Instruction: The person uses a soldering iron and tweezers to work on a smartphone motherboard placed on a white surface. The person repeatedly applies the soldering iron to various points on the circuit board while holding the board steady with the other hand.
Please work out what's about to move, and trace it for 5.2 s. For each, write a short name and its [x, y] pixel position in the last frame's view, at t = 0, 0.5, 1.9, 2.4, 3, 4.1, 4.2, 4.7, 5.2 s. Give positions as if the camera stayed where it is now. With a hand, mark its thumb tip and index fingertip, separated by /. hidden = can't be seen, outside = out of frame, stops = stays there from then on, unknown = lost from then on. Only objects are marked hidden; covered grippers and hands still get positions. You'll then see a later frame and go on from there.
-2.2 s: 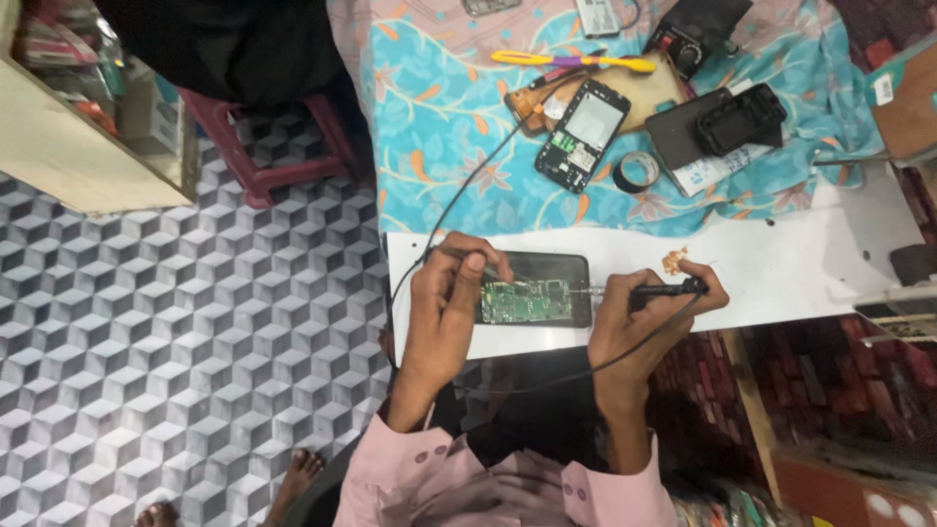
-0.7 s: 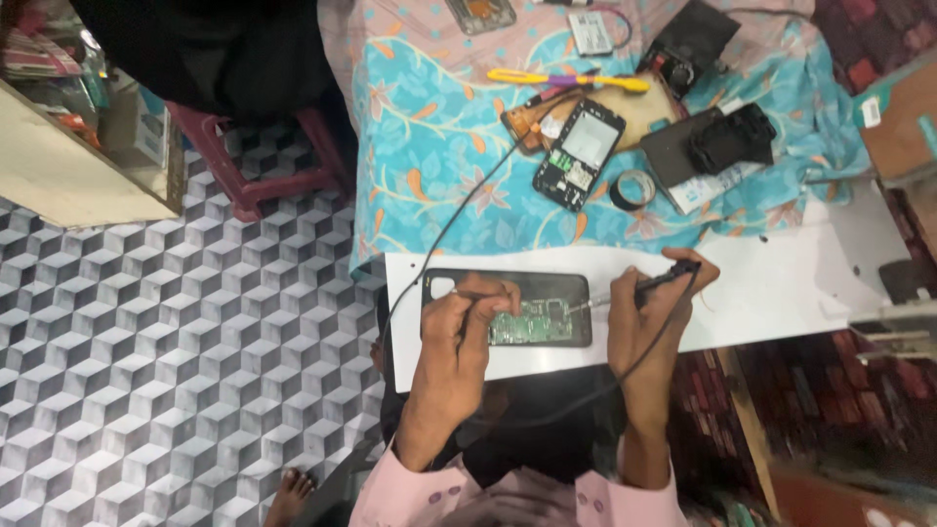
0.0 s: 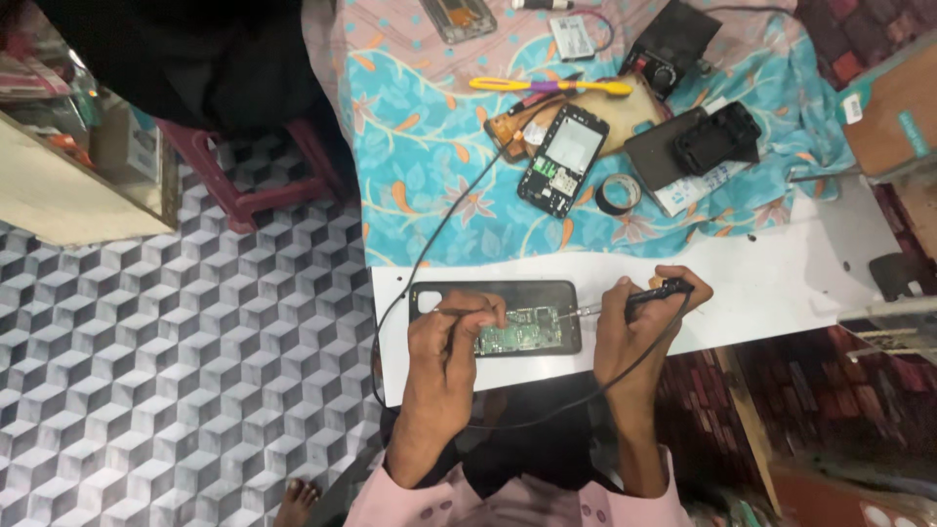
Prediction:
black soldering iron: [635, 299] [636, 284] [625, 280] [626, 317] [622, 325] [630, 325] [633, 319] [634, 301] [628, 296]
right hand: [624, 284]/[660, 271] [625, 271]/[664, 257] [606, 267]/[602, 291] [602, 307]/[645, 297] [594, 311]/[587, 326] [617, 303]/[598, 320] [619, 297]/[600, 317] [620, 279]/[663, 266] [617, 276]/[655, 269]

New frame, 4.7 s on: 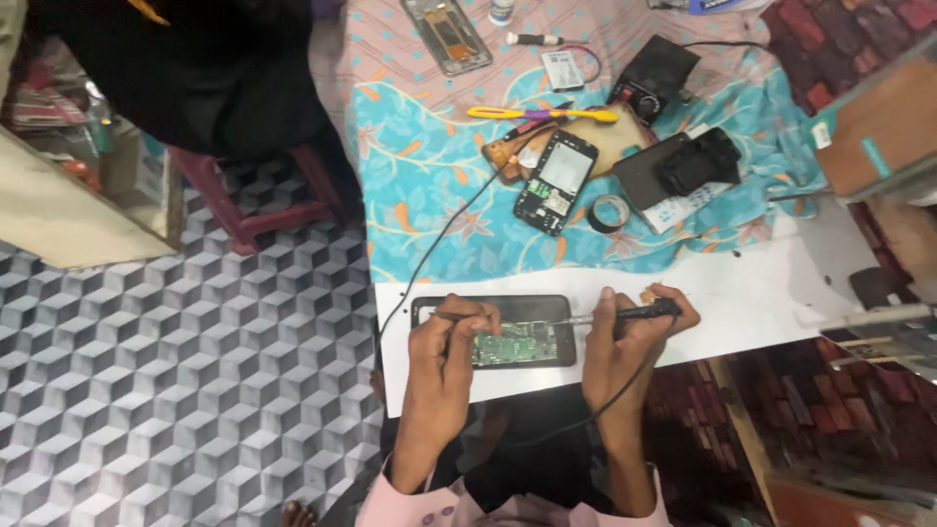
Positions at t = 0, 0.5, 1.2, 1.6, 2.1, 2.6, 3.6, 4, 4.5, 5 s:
black soldering iron: [621, 315] [615, 310] [606, 317] [606, 318] [616, 332] [620, 324] [618, 330] [612, 338] [616, 349] [630, 340]
right hand: [607, 293]/[647, 281] [604, 290]/[639, 284] [579, 302]/[568, 340] [583, 305]/[572, 337] [598, 317]/[579, 337] [608, 311]/[596, 333] [600, 311]/[581, 342] [593, 322]/[578, 341] [596, 333]/[575, 353] [617, 327]/[609, 357]

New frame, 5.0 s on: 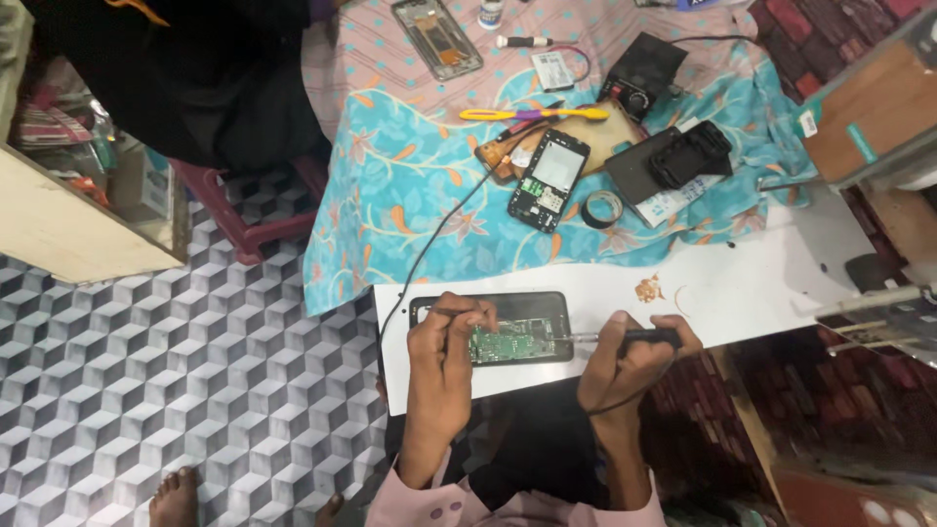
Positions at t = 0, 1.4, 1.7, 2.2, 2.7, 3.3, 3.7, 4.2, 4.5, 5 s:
black soldering iron: [625, 337] [621, 317] [615, 311] [617, 314] [620, 296] [609, 303] [599, 300] [597, 298] [596, 300] [598, 311]
right hand: [611, 324]/[604, 355] [606, 310]/[604, 336] [602, 303]/[612, 320] [596, 301]/[600, 323] [605, 284]/[639, 269] [597, 284]/[617, 278] [583, 287]/[609, 272] [581, 290]/[599, 291] [578, 291]/[583, 312] [582, 298]/[581, 327]

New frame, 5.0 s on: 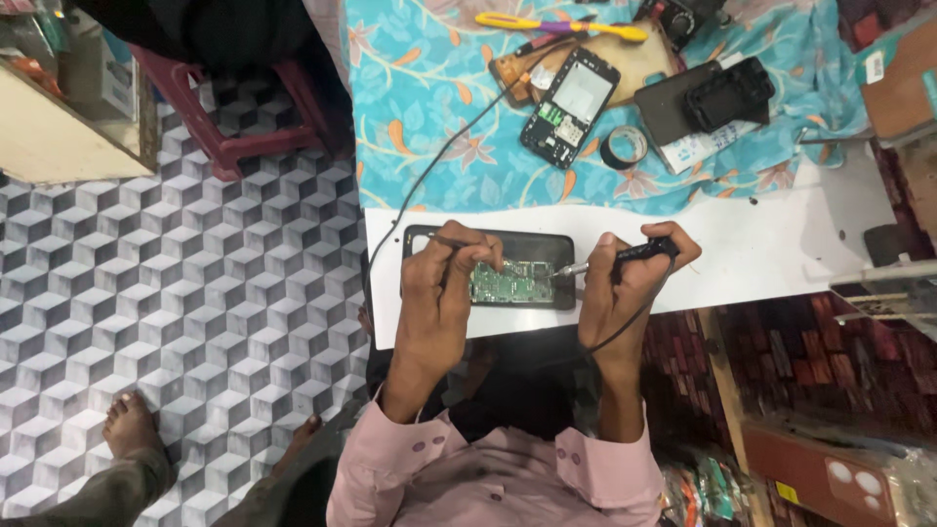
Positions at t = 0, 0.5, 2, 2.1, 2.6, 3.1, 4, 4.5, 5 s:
black soldering iron: [621, 256] [623, 270] [635, 263] stops
thin metal tweezers: [464, 244] [462, 245] [462, 245] [463, 244] [463, 250] [458, 241] [482, 232] [497, 243] [486, 241]
left hand: [477, 241]/[486, 256] [475, 242]/[485, 253] [473, 240]/[488, 257] [476, 242]/[486, 259] [476, 242]/[491, 264] [475, 245]/[475, 226] [489, 221]/[500, 240] [506, 243]/[513, 250] [498, 242]/[502, 251]
right hand: [605, 241]/[599, 272] [614, 254]/[603, 282] [634, 243]/[660, 236] [637, 242]/[660, 237] [639, 245]/[673, 234] [640, 244]/[671, 235] [631, 246]/[664, 244] [630, 253]/[669, 243] [634, 255]/[688, 261]

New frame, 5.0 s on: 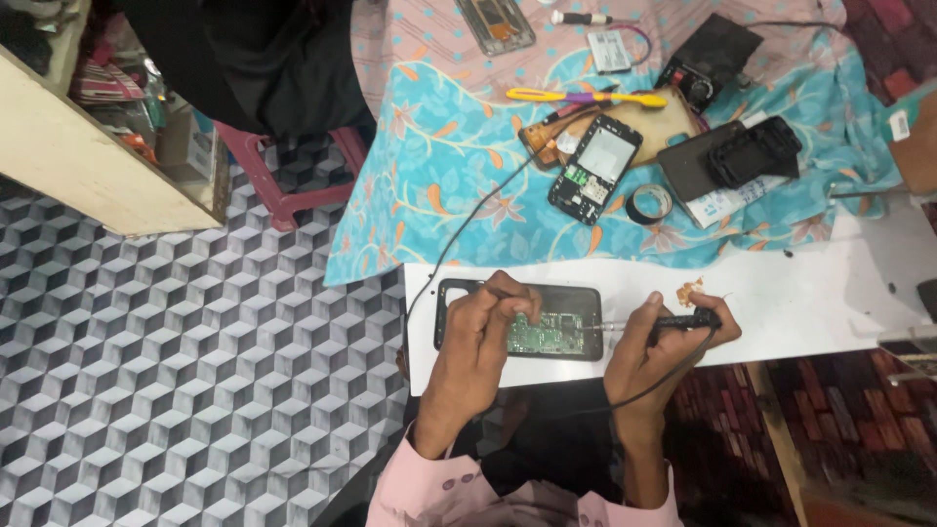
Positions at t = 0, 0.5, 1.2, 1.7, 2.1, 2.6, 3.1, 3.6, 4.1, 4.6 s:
black soldering iron: [659, 322] [667, 325] [658, 319] [656, 320] [660, 327] [647, 293] [652, 300] [650, 300] [662, 314] [657, 308]
right hand: [655, 310]/[709, 318] [656, 296]/[670, 308] [652, 298]/[677, 307] [649, 297]/[671, 308] [651, 301]/[686, 291] [643, 276]/[675, 259] [647, 275]/[674, 263] [625, 299]/[627, 292] [648, 303]/[699, 291] [641, 299]/[689, 280]

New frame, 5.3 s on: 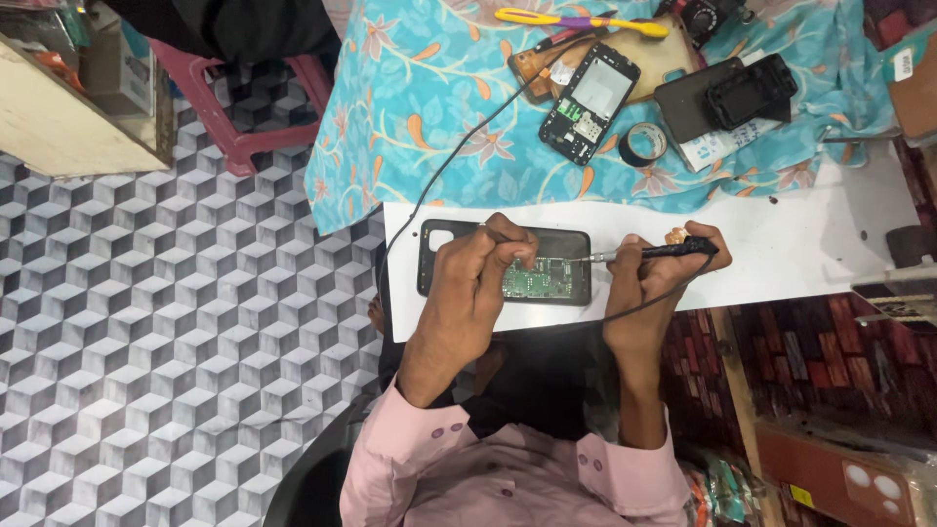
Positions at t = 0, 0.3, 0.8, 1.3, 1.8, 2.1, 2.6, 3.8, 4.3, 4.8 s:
black soldering iron: [647, 252] [647, 251] [652, 264] [654, 262] [655, 255] [647, 262] [649, 276] [647, 240] [641, 265] [609, 290]
right hand: [636, 244]/[685, 230] [632, 238]/[686, 223] [641, 253]/[692, 241] [636, 251]/[654, 256] [638, 245]/[689, 230] [620, 257]/[608, 287] [622, 262]/[613, 284] [631, 231]/[691, 211] [608, 249]/[609, 278] [599, 257]/[627, 275]

